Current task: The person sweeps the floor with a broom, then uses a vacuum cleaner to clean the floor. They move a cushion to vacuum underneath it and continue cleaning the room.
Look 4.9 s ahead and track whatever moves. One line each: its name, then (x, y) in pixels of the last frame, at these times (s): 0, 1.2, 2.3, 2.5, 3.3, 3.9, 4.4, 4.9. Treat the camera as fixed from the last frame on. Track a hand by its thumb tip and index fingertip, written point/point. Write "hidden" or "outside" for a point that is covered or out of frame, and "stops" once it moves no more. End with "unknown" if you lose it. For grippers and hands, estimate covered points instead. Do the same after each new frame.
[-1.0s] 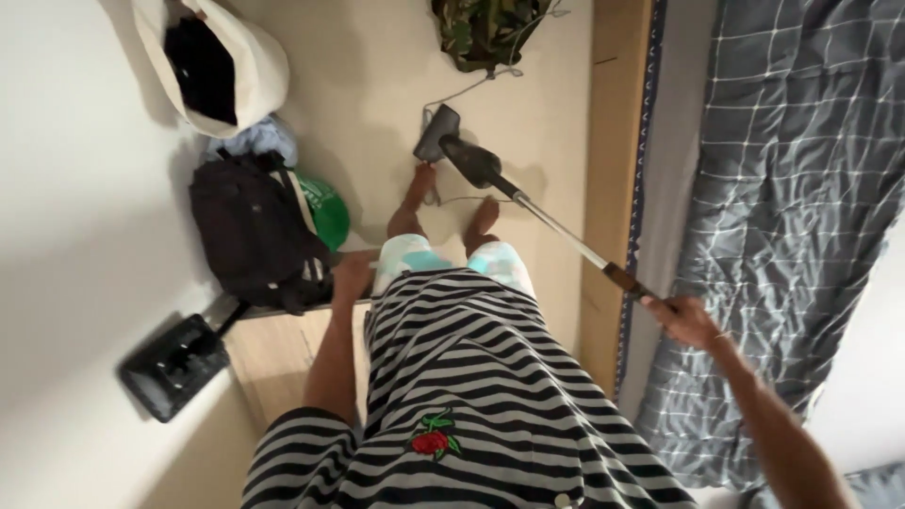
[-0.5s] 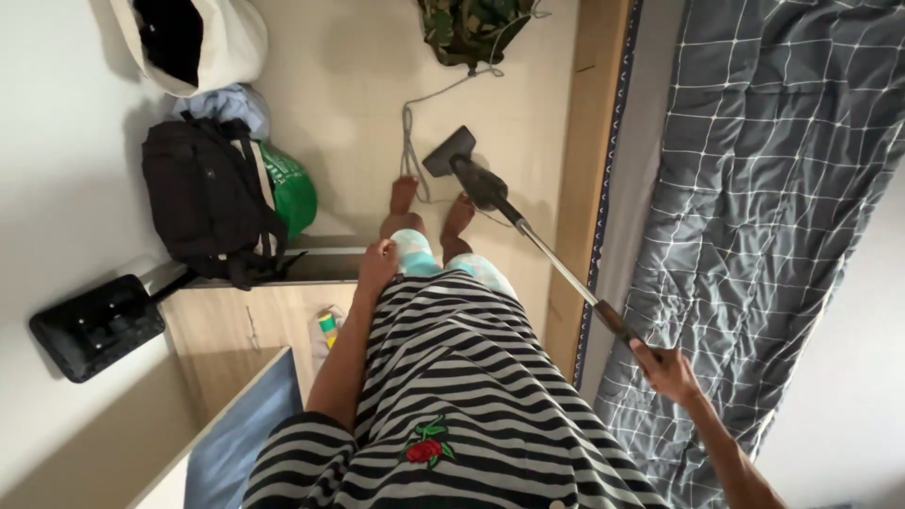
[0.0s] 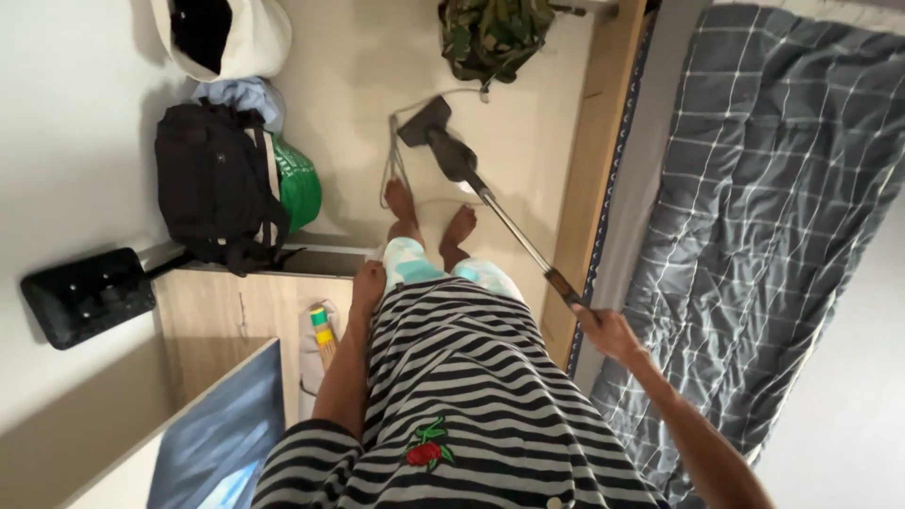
black corded stick vacuum cleaner: (470, 175) (465, 168) (626, 167) (639, 144) (595, 247) (580, 187) (607, 122) (650, 89)
left hand: (383, 261)/(383, 260) (372, 263)/(374, 262) (370, 254)/(362, 251) (373, 245)/(372, 236) (402, 203)/(399, 201) (455, 214)/(461, 211) (613, 221)/(654, 163) (697, 100)/(722, 63)
right hand: (572, 306)/(588, 340) (555, 299)/(561, 338) (608, 267)/(597, 303) (624, 252)/(614, 286) (605, 387)/(590, 413) (611, 302)/(598, 335) (641, 175)/(641, 205) unknown

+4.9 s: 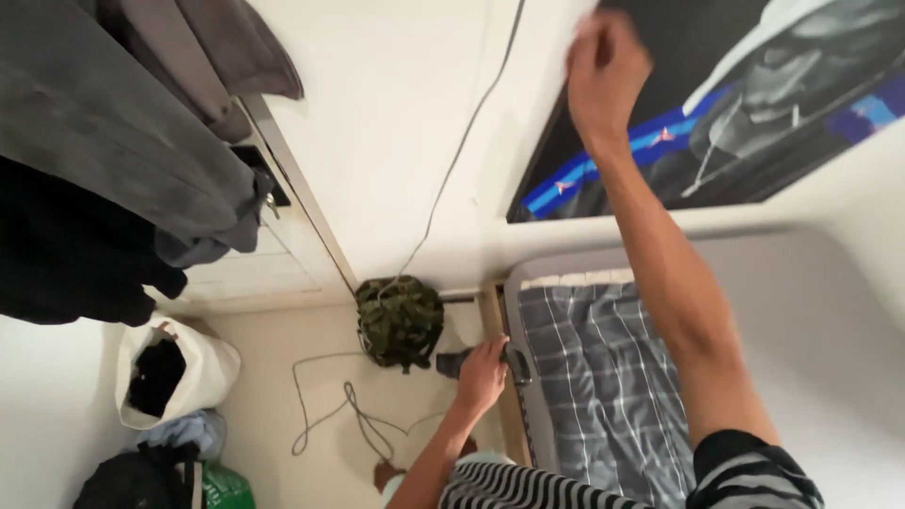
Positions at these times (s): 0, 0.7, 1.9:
black corded stick vacuum cleaner: (472, 363) (470, 337) (472, 355)
left hand: (506, 362)/(507, 338) (498, 342)/(501, 317) (545, 470)/(548, 458)
right hand: (580, 41)/(572, 62) (478, 212)/(483, 229) (476, 391)/(480, 375)

